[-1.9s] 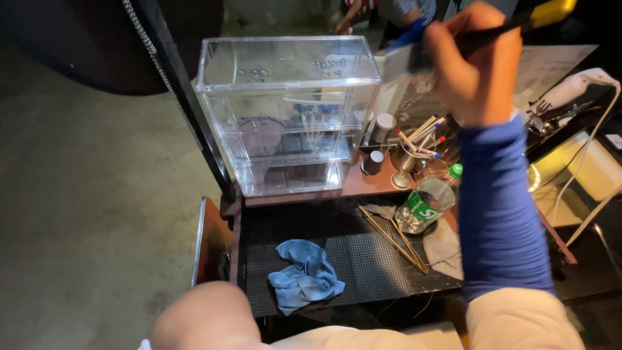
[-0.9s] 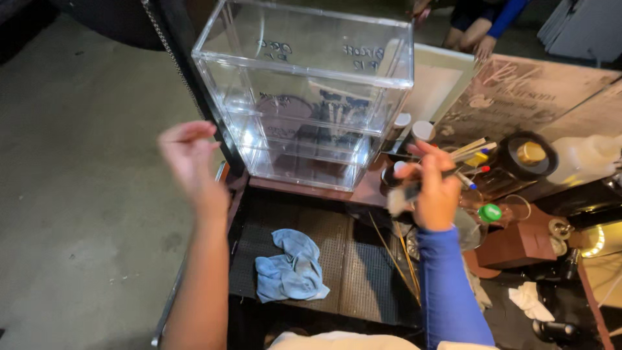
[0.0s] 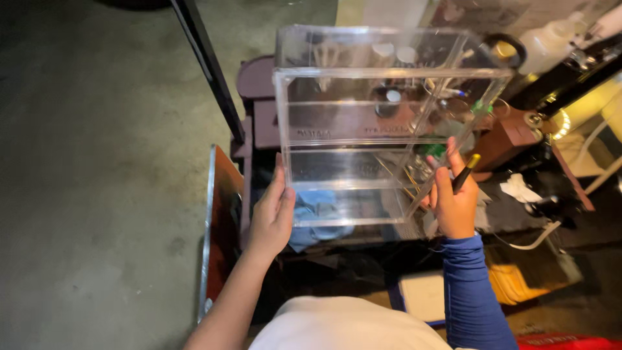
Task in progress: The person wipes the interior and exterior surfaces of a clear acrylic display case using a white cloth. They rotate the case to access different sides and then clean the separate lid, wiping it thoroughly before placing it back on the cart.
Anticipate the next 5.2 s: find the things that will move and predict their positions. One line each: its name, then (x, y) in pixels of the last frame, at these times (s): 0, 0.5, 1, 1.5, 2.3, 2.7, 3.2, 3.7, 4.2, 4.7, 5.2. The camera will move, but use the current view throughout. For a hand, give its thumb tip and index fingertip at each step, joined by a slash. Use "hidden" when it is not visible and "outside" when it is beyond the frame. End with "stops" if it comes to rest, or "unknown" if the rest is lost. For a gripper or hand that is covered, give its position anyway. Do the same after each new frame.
clear acrylic display case: (364, 131) (377, 179) (407, 192) (407, 195) (420, 210) (419, 185) (439, 163) (440, 167) (452, 157) (399, 126) (395, 156)
black brush with yellow tip: (459, 180) (442, 224) (455, 227) (546, 248) outside (500, 219) (463, 191) stops
blue cloth: (316, 219) (316, 219) (316, 219) (316, 219) (316, 219) (316, 219) (316, 219) (316, 219) (316, 219) (308, 213) (496, 224)
gray cloth: (481, 209) (481, 209) (481, 209) (481, 209) (481, 209) (481, 209) (457, 195) (492, 192) (424, 300) (333, 260) (476, 267)
left hand: (290, 191)/(279, 162) (302, 220)/(296, 208) (340, 171)/(302, 112) (349, 175)/(312, 123) (359, 206)/(306, 146) (341, 162)/(291, 110) (340, 144)/(290, 101) (337, 162)/(292, 96) (316, 151)/(260, 74) (249, 127)/(168, 49) (310, 151)/(256, 90)
right hand: (440, 167)/(450, 139) (432, 210)/(434, 190) (448, 219)/(450, 200) (545, 248)/(524, 237) (598, 111)/(601, 114) (496, 213)/(491, 204) (461, 204)/(469, 185) (515, 193)/(512, 197) (403, 270)/(403, 267) (341, 234)/(342, 228) (507, 235)/(496, 227)

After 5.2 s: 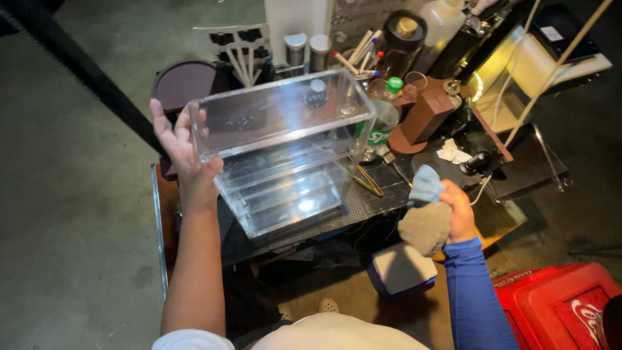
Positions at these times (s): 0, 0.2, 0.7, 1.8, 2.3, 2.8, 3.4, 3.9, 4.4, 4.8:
clear acrylic display case: (282, 151) (283, 151) (281, 159) (291, 131) stops
blue cloth: (426, 186) (407, 180) (364, 171) stops
gray cloth: (425, 227) (434, 209) (399, 186) (415, 155) stops
white paper tissue: hidden hidden hidden hidden hidden outside outside outside outside (325, 264)
left hand: (218, 159)/(154, 107) (223, 165)/(159, 112) (222, 189)/(163, 140) (417, 228)/(430, 230) (285, 248)/(321, 242) outside outside outside (234, 307)/(225, 286) (309, 248)/(299, 228)
right hand: (443, 193)/(432, 187) (451, 174)/(441, 170) (399, 157)/(399, 156) (440, 231)/(418, 202) (302, 274)/(296, 261) outside outside outside (256, 310)/(247, 308) (328, 254)/(329, 250)

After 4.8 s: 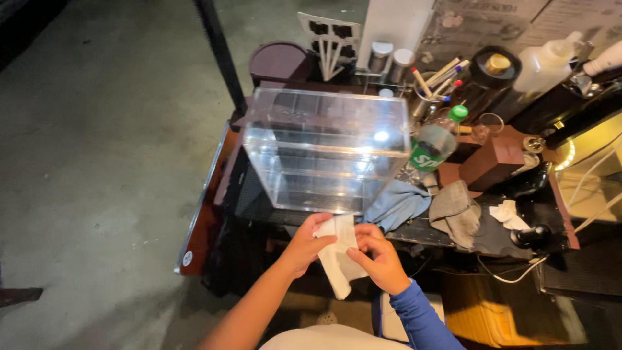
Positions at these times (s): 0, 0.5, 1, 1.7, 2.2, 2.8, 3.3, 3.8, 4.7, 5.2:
clear acrylic display case: (324, 153) (324, 153) (324, 153) (324, 153) (324, 153) (324, 153) (324, 153) (324, 153) (370, 140) (359, 137)
white paper tissue: (340, 253) (406, 218) (378, 207) (381, 146) (328, 172) (377, 183) (338, 167) (470, 108) (421, 75) (404, 55)
left hand: (335, 240)/(334, 220) (374, 220)/(377, 224) (339, 220)/(338, 220) (284, 134)/(281, 122) (311, 130)/(307, 117) (346, 152)/(343, 129) (348, 154)/(349, 124) (313, 128)/(301, 67) (320, 140)/(306, 62) (318, 135)/(291, 55)
right hand: (349, 253)/(351, 251) (398, 218)/(397, 212) (386, 213)/(384, 210) (376, 170)/(390, 150) (333, 184)/(328, 181) (385, 193)/(384, 184) (347, 174)/(349, 170) (459, 141)/(465, 109) (377, 111)/(391, 78) (369, 94)/(382, 67)

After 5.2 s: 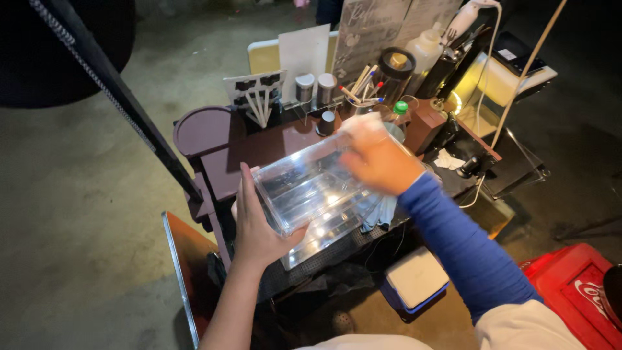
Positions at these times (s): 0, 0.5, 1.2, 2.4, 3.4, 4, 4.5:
clear acrylic display case: (321, 194) (322, 191) (325, 191) (323, 191) (333, 185) (329, 187) (327, 186)
white paper tissue: (363, 126) (340, 149) (399, 145) (322, 154) (408, 156) (378, 185) (386, 119)
left hand: (306, 223)/(241, 166) (309, 226)/(240, 166) (307, 225)/(248, 167) (310, 225)/(244, 167) (402, 182)/(355, 125) (404, 169)/(355, 122) (402, 171)/(355, 121)
right hand: (338, 166)/(335, 138) (336, 201)/(329, 163) (363, 183)/(368, 151) (297, 215)/(305, 169) (431, 172)/(402, 157) (402, 187)/(366, 182) (430, 125)/(373, 114)

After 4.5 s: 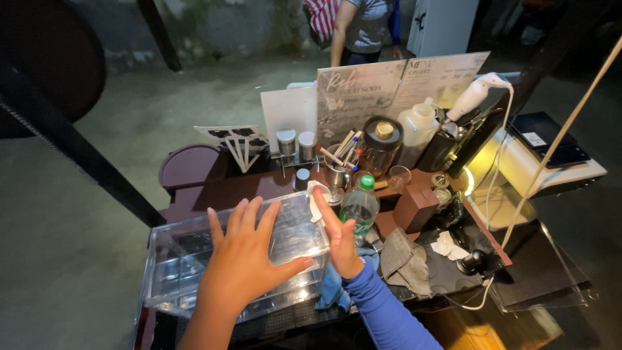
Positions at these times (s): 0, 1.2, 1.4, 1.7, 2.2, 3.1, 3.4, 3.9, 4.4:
white paper tissue: (317, 199) (328, 285) (329, 283) (334, 270) (345, 231) (300, 183) (295, 188) (188, 225) (204, 273)
left hand: (310, 264)/(273, 198) (315, 260)/(279, 198) (315, 262)/(279, 201) (313, 260)/(274, 202) (310, 263)/(272, 204) (294, 190)/(303, 183) (286, 191)/(288, 208) (173, 231)/(184, 236) (205, 300)/(220, 305)
right hand: (354, 218)/(315, 189) (341, 266)/(317, 267) (339, 266)/(322, 265) (354, 251)/(323, 248) (346, 253)/(346, 229) (266, 271)/(264, 246) (261, 267)/(259, 241) (268, 270)/(262, 243) (259, 275)/(254, 251)

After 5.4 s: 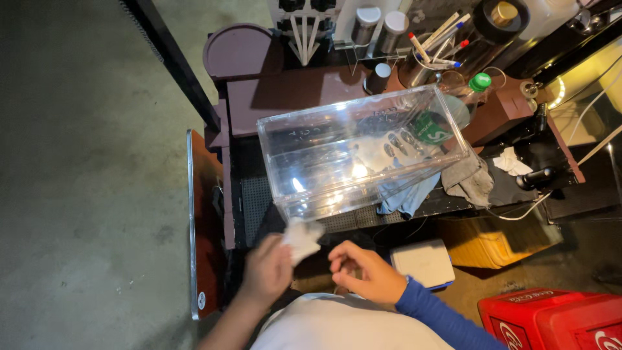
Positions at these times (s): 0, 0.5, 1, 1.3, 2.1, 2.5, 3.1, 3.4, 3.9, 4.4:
white paper tissue: (302, 239) (361, 192) (333, 203) (317, 209) (321, 210) (326, 211) (334, 214) (338, 215) (327, 228) (312, 268)
left hand: (285, 249)/(285, 250) (304, 311)/(315, 283) (258, 251)/(242, 208) (288, 227)/(238, 134) (303, 218)/(260, 144) (300, 219)/(260, 143) (301, 220)/(260, 143) (300, 219)/(262, 142) (303, 223)/(266, 146) (306, 265)/(309, 258)
right hand: (336, 272)/(333, 257) (356, 202)/(358, 195) (338, 205)/(340, 202) (325, 209)/(325, 198) (327, 202)/(325, 187) (351, 178)/(351, 168) (306, 189)/(308, 176) (339, 207)/(334, 203) (333, 224)/(323, 214) (320, 262)/(315, 256)

